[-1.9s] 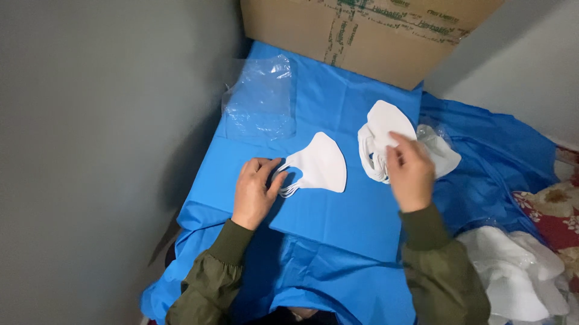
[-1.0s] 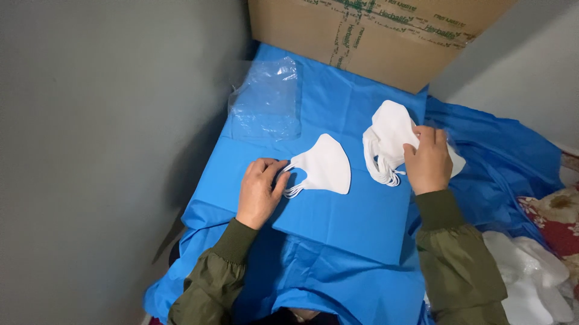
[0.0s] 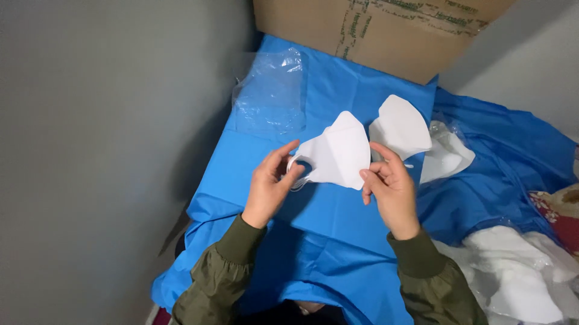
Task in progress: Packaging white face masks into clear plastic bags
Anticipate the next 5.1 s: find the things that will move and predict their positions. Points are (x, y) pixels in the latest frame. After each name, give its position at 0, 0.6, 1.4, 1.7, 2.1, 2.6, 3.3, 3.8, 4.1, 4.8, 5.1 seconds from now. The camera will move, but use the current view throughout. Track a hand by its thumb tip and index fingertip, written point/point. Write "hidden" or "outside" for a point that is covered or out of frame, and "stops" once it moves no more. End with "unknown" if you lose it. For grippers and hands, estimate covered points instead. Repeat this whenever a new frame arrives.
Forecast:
white face mask: (402, 126) (402, 126) (402, 126) (402, 126) (401, 122) (400, 121) (362, 138) (334, 157) stops
left hand: (301, 169)/(296, 142) (290, 169)/(292, 156) (294, 165)/(289, 155) (294, 166)/(289, 156) (295, 166)/(290, 155) (294, 166)/(290, 155) (305, 175)/(289, 135) (292, 164)/(296, 152) (293, 169)/(293, 156) (295, 165)/(290, 152) (294, 162)/(291, 151)
right hand: (365, 172)/(372, 146) (356, 171)/(353, 152) (414, 140)/(434, 121) (409, 139)/(426, 118) (412, 141)/(428, 118) (411, 141)/(424, 116) (389, 156)/(390, 141) (360, 169)/(362, 149) (352, 169)/(350, 151) (361, 166)/(362, 152) (414, 138)/(435, 119)

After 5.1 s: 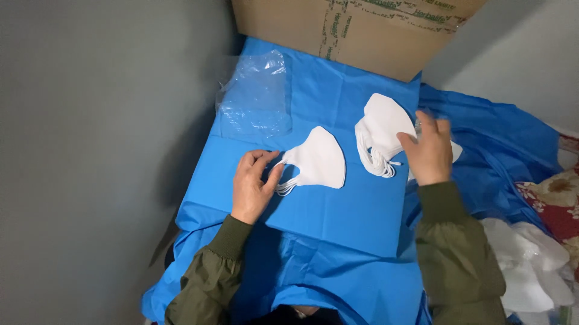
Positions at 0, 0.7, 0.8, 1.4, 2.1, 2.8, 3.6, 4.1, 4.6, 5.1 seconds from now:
white face mask: (387, 123) (386, 123) (382, 125) (318, 158) (315, 158) (318, 159) (318, 159) hidden hidden hidden
white face mask: hidden hidden hidden (388, 124) (388, 124) (388, 124) (386, 125) (327, 156) (315, 159) (316, 158)
left hand: (281, 165)/(277, 154) (279, 164)/(277, 155) (279, 165)/(276, 152) (281, 164)/(282, 149) (279, 170)/(278, 158) (279, 167)/(279, 158) (284, 171)/(279, 159) (300, 178)/(294, 149) (279, 170)/(281, 158) (283, 172)/(280, 157)
right hand: (399, 135)/(419, 116) (407, 128)/(408, 125) (407, 132)/(410, 130) (350, 168)/(348, 149) (340, 169)/(335, 156) (391, 139)/(415, 116) (409, 132)/(411, 130) (360, 172)/(362, 151) (344, 168)/(338, 149) (341, 169)/(333, 156)

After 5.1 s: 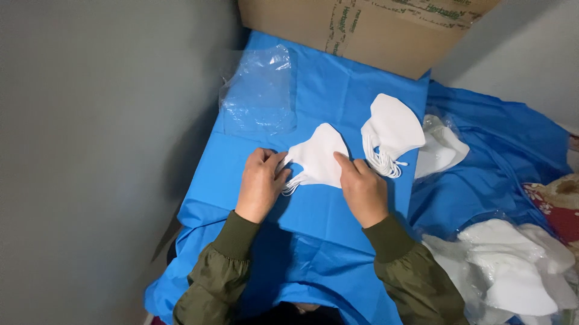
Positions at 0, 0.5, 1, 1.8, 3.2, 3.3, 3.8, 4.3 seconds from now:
white face mask: (396, 125) (396, 125) (396, 125) (375, 133) (323, 158) stops
left hand: (287, 170)/(284, 155) (287, 168)/(283, 153) (286, 166)/(282, 153) (289, 167)/(281, 143) (288, 168)/(283, 150) stops
right hand: (346, 168)/(338, 155) (354, 163)/(349, 149) (397, 136)/(420, 115) (409, 135)/(409, 129) (366, 152)/(364, 138) (390, 140)/(390, 127) (398, 135)/(421, 116) (411, 128)/(414, 124)

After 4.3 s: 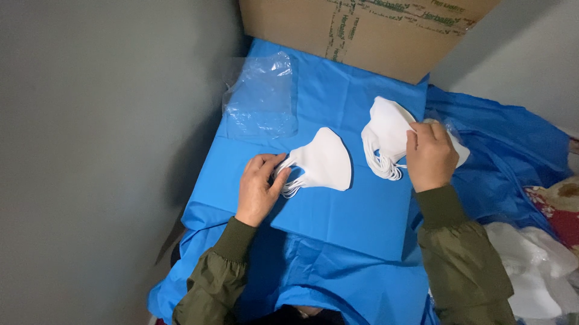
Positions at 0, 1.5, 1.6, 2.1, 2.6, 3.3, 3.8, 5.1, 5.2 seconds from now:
white face mask: (391, 125) (322, 159) (322, 159) (324, 160) (324, 160) (324, 160) hidden hidden hidden
white face mask: hidden (396, 126) (396, 126) (396, 126) (392, 122) (364, 139) (330, 153) (325, 158) (325, 158)
left hand: (290, 168)/(285, 155) (285, 171)/(286, 156) (288, 170)/(284, 154) (291, 167)/(285, 152) (289, 166)/(284, 152) (298, 169)/(283, 134) (289, 159)/(290, 141) (288, 167)/(282, 151) (288, 166)/(283, 152)
right hand: (411, 130)/(414, 127) (347, 167)/(341, 153) (346, 167)/(344, 153) (402, 137)/(429, 112) (400, 140)/(420, 120) (400, 142)/(401, 130) (359, 165)/(359, 145) (402, 139)/(427, 113) (400, 140)/(425, 116)

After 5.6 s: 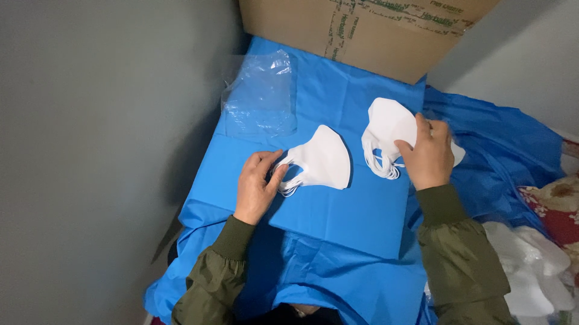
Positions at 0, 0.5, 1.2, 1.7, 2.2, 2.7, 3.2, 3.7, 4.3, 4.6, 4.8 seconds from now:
white face mask: (391, 124) (386, 128) (331, 153) (322, 158) (324, 158) (324, 158) (324, 158) hidden hidden hidden hidden
white face mask: hidden hidden (393, 128) (393, 128) (393, 128) (393, 128) (391, 127) (338, 146) (323, 157) stops
left hand: (286, 164)/(281, 150) (286, 165)/(281, 151) (288, 160)/(290, 142) (283, 172)/(284, 155) (290, 167)/(281, 150) (289, 167)/(280, 151) (289, 166)/(281, 150) (296, 158)/(293, 135) (287, 171)/(285, 152) stops
right hand: (400, 141)/(421, 118) (412, 131)/(412, 125) (358, 166)/(363, 144) (345, 170)/(339, 157) (374, 155)/(370, 142) (397, 138)/(418, 118) (418, 131)/(421, 126) (365, 161)/(366, 141) (348, 169)/(344, 150) (347, 170)/(339, 155) (347, 169)/(338, 155)

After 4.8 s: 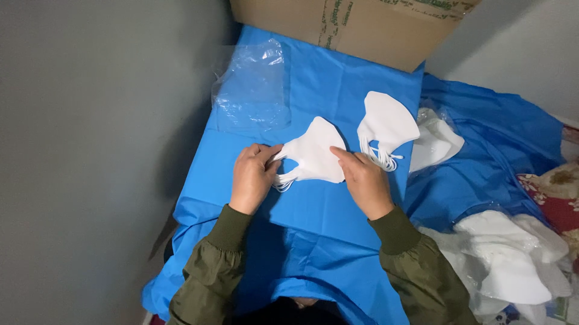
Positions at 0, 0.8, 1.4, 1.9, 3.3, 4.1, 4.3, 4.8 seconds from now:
white face mask: (390, 120) (390, 120) (386, 115) (329, 142) (318, 151) (318, 151) (318, 151) hidden
white face mask: hidden hidden hidden (389, 119) (389, 119) (392, 117) (367, 136) (325, 145)
left hand: (277, 165)/(279, 148) (278, 155)/(271, 141) (277, 155)/(269, 138) (286, 152)/(285, 129) (278, 157)/(269, 137) (280, 158)/(269, 137) (293, 166)/(273, 126) (283, 152)/(283, 133)
right hand: (342, 162)/(333, 148) (393, 130)/(415, 107) (411, 123)/(411, 119) (357, 160)/(363, 132) (395, 130)/(416, 104) (415, 123)/(418, 118) (397, 146)/(394, 133) (354, 158)/(360, 133)

